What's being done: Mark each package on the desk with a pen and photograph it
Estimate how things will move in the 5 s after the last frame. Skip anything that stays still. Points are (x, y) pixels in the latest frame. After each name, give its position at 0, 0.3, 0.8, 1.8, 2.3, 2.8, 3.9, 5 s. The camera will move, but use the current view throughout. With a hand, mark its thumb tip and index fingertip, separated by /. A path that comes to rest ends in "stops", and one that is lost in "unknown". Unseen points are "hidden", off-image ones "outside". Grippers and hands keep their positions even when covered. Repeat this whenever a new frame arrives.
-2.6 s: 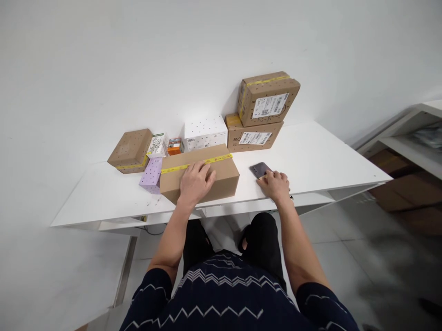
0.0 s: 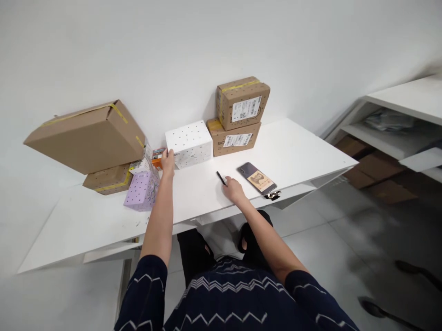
white dotted box with avocado picture: (189, 144) (196, 164) (201, 168) (203, 183) stops
black pen: (222, 180) (232, 178) (237, 175) (250, 188) (247, 199) (252, 196) (239, 192) (224, 152)
left hand: (172, 150)/(171, 149) (179, 183)/(174, 173) unknown
right hand: (226, 186)/(225, 181) (231, 182)/(233, 182) (228, 172)/(226, 172) (236, 186)/(234, 182) (234, 201)/(233, 193) (239, 193)/(237, 189) (233, 190)/(230, 185) (213, 157)/(214, 160)

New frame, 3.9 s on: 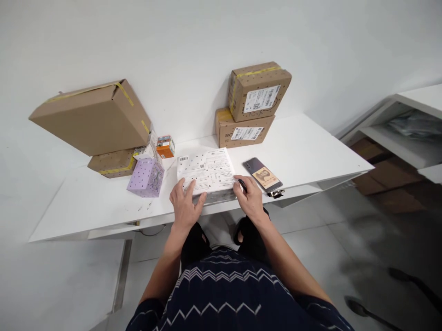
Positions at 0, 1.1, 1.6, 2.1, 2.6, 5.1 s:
smartphone: (262, 175) (262, 175) (262, 175) (262, 175) (262, 175) (207, 171)
black pen: (243, 186) (233, 144) (230, 145) (236, 143) (236, 170) hidden
left hand: (204, 193)/(195, 181) (227, 181)/(223, 172) (228, 181)/(223, 173) (232, 186)/(224, 173) (225, 189)/(217, 172) (195, 174)/(205, 171)
right hand: (237, 183)/(235, 177) (220, 147)/(220, 151) (217, 148)/(217, 154) (222, 144)/(222, 149) (233, 175)/(236, 176) (219, 161)/(196, 164)

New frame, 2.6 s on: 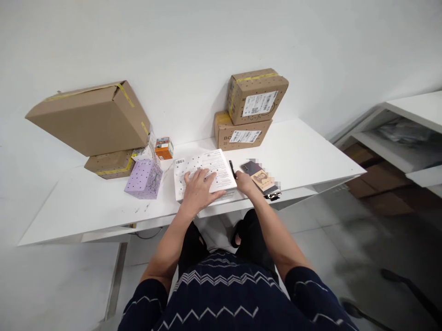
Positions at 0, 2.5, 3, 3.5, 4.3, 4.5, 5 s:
smartphone: (260, 177) (207, 173) (207, 173) (219, 172) (259, 174) stops
white dotted box with avocado picture: (204, 177) (204, 177) (204, 177) (204, 177) (201, 163) (195, 146) (194, 142)
left hand: (223, 191)/(215, 174) (193, 176)/(203, 173) (197, 177)/(204, 174) (218, 188)/(216, 173) (209, 146)/(205, 146) (201, 130)/(199, 126) (193, 148)/(194, 132)
right hand: (231, 177)/(234, 178) (218, 163)/(196, 166) (217, 164)/(195, 166) (234, 161)/(209, 162) (253, 177)/(257, 165) (253, 176)/(257, 165) (251, 170)/(259, 158)

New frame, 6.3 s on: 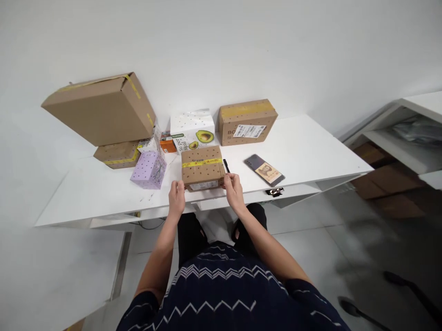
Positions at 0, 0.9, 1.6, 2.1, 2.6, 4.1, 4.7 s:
left hand: (181, 181)/(183, 187) (190, 190)/(185, 180) (181, 186)/(178, 176) (187, 180)/(189, 176) (193, 187)/(186, 176) (195, 193)/(187, 187) (195, 191)/(188, 186)
right hand: (227, 176)/(225, 177) (225, 187)/(226, 177) (231, 183)/(229, 177) (225, 175)/(224, 171) (224, 181)/(224, 172) (226, 185)/(230, 180) (225, 187)/(229, 183)

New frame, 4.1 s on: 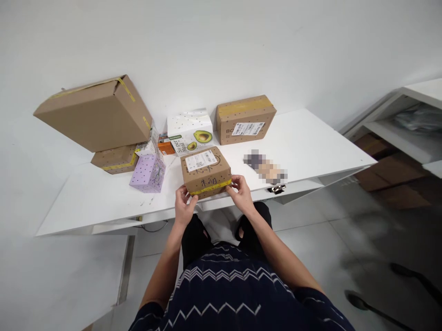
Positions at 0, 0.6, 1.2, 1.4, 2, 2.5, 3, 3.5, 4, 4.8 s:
black pen: (228, 168) (228, 168) (228, 168) (230, 167) (264, 150) (236, 153) (232, 152) (251, 151) (229, 169) hidden
left hand: (196, 195)/(188, 189) (195, 194)/(188, 188) (204, 189)/(203, 183) (209, 183)/(211, 180) (217, 181)/(215, 171) stops
right hand: (227, 186)/(230, 180) (226, 188)/(230, 184) (229, 174)/(232, 174) (232, 173)/(233, 175) (253, 152)/(253, 150) (225, 150)/(223, 155) (224, 151)/(222, 155) (242, 147)/(237, 153) (227, 174)/(231, 172) (255, 172)/(263, 163)

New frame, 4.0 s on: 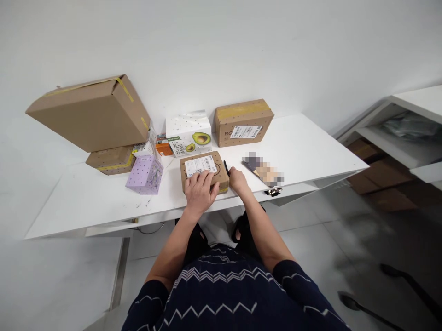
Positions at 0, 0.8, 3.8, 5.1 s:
smartphone: (262, 171) (261, 173) (219, 180) (280, 167)
small dotted cardboard box with label and "22" print: (204, 174) (204, 174) (204, 174) (184, 157)
left hand: (217, 184)/(214, 172) (216, 183)/(214, 173) (193, 177)/(209, 172) (189, 165)/(186, 154)
right hand: (225, 176)/(228, 174) (253, 175)/(260, 166) (229, 170)/(207, 172) (252, 164)/(258, 159)

